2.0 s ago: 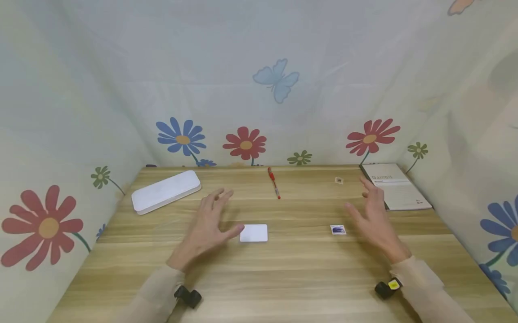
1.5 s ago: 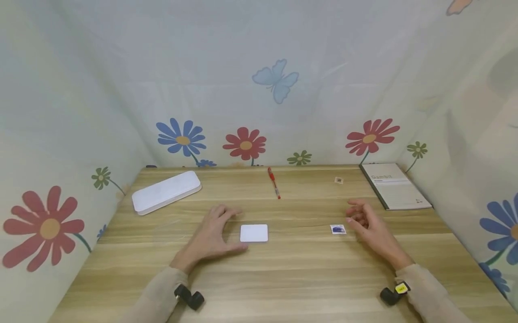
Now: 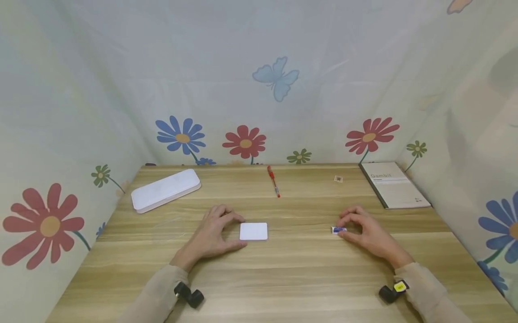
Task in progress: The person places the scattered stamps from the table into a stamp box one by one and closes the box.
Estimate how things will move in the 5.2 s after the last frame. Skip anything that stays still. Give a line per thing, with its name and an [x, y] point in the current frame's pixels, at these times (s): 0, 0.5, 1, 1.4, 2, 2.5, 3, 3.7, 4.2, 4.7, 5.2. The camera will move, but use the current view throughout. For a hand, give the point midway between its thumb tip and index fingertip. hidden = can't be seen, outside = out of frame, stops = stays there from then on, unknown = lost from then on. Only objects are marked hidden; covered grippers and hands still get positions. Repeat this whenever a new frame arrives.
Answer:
white stamp with blue picture: [339, 231] [341, 228] [340, 219] [330, 212] [309, 209] [289, 209] [270, 215] [254, 229] [251, 231] stops
right hand: [331, 229] [333, 226] [335, 215] [325, 208] [305, 207] [285, 206] [268, 212] [250, 224] [247, 227] [244, 225] [248, 228]

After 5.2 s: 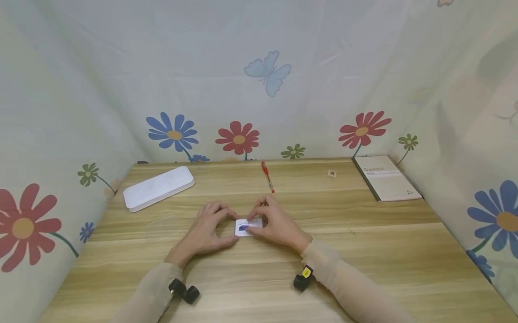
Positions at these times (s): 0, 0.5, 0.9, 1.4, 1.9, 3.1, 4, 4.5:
right hand: [243, 224] [241, 226] [241, 225] [257, 194] [289, 164] [331, 155] [327, 173] [326, 175]

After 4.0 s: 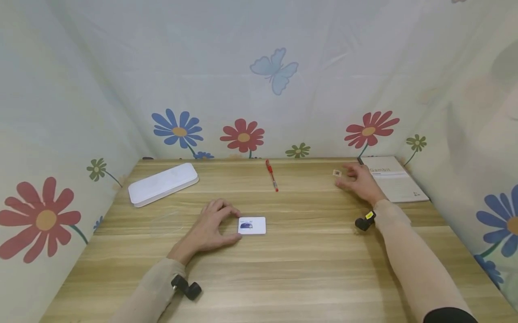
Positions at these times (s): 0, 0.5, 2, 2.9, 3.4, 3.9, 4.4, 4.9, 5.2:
small tan stamp: [338, 173] [338, 173] [338, 177] [320, 181] [303, 186] [287, 196] [270, 214] [262, 223] [260, 224]
right hand: [332, 173] [331, 174] [332, 174] [314, 178] [298, 184] [282, 194] [265, 212] [257, 220] [255, 221]

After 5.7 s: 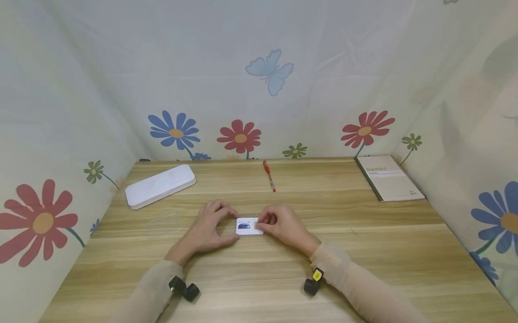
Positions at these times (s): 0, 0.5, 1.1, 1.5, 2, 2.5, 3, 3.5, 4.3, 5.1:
left hand: [235, 225] [235, 225] [235, 225] [235, 225] [235, 225] [236, 224] [212, 206] [175, 208] [164, 224] [168, 225]

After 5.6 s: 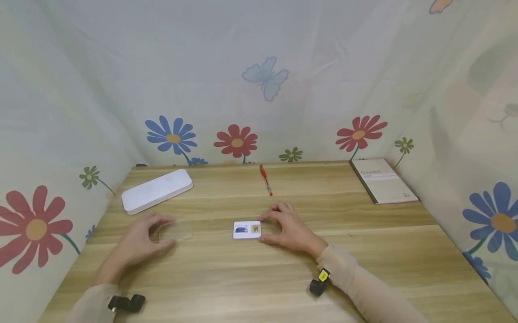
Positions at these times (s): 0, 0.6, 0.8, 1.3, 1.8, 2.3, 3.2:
clear plastic box lid: [175, 231] [218, 220] [229, 220] [246, 227] stops
left hand: [173, 229] [215, 219] [225, 220] [242, 227] [243, 228] [244, 229] [236, 228]

